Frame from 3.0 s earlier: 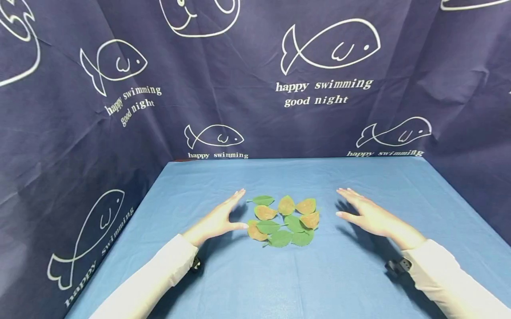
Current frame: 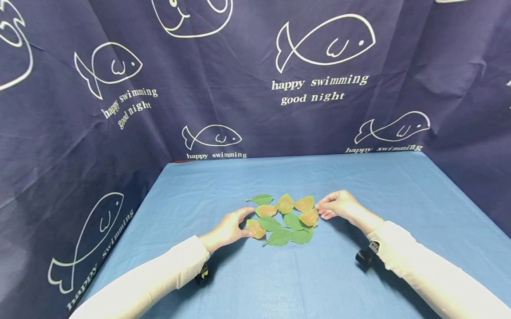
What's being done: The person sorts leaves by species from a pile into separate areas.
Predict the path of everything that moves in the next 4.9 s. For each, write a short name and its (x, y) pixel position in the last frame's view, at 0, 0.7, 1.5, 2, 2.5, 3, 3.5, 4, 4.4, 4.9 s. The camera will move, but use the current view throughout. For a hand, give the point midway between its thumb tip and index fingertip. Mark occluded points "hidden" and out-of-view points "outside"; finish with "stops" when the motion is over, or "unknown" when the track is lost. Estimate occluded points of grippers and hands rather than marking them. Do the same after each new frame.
yellow-orange leaf: (309, 218) (304, 206) (296, 190) (287, 178) (283, 163) (277, 164) (271, 169) stops
right hand: (321, 208) (319, 199) (309, 182) (300, 171) (297, 158) (290, 158) (283, 163) (286, 165) (287, 165) (289, 160)

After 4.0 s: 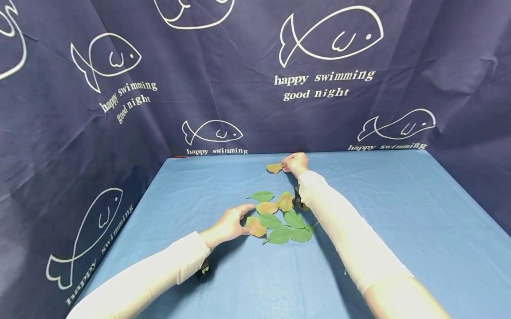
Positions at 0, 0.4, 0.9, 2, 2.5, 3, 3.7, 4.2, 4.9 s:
yellow-green leaf: (286, 202) (286, 202) (286, 202) (286, 202) (286, 202) (286, 202) (286, 204) (284, 200) (285, 182)
right hand: (288, 162) (289, 162) (291, 157) (290, 156) (291, 165) (291, 183) (293, 197) (292, 194) (293, 177)

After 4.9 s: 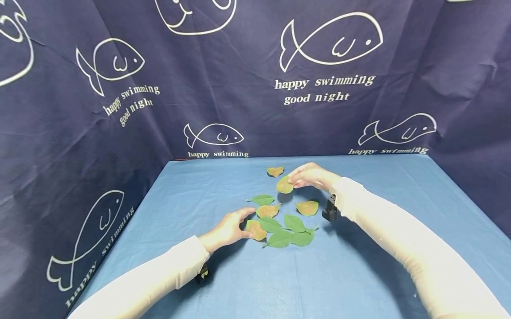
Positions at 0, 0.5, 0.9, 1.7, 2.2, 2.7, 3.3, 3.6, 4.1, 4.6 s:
yellow-green leaf: (285, 185) (293, 170) stops
right hand: (293, 180) (301, 166) (306, 163) (306, 165) (306, 167) (309, 168) (310, 172) (308, 175) (311, 184) (312, 193)

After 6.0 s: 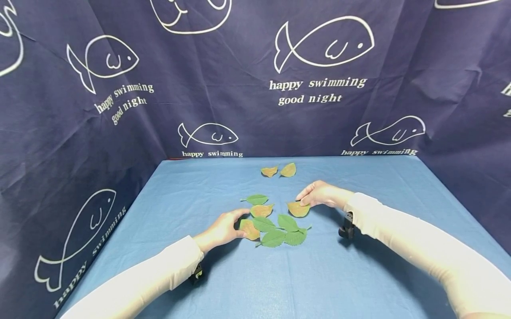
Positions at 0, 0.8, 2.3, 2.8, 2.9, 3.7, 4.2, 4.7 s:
yellow-orange leaf: (299, 209) (300, 206) (290, 192) (285, 187) (282, 185) (269, 177) (265, 175) (260, 176)
right hand: (303, 203) (302, 201) (295, 187) (292, 184) (291, 182) (279, 174) (275, 172) (271, 175)

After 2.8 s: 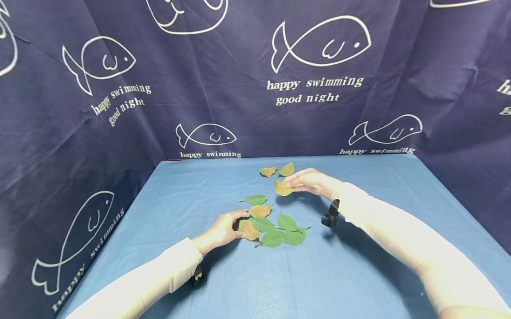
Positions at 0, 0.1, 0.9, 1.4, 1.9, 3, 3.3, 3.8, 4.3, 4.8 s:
yellow-orange leaf: (283, 187) (281, 185) (268, 177) (264, 175) (258, 176) (253, 179) stops
right hand: (291, 184) (289, 182) (278, 174) (274, 172) (270, 175) (266, 176) (266, 176) (266, 176) (269, 174) (270, 177)

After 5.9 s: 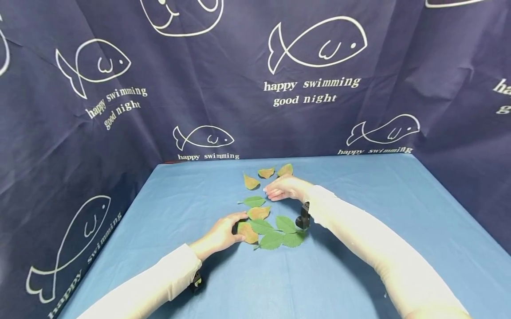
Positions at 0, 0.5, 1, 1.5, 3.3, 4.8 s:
orange leaf: (259, 214) (259, 214) (259, 214) (258, 214) (263, 201) (269, 184)
right hand: (270, 190) (272, 200) (270, 206) (276, 208) (280, 196) (287, 182)

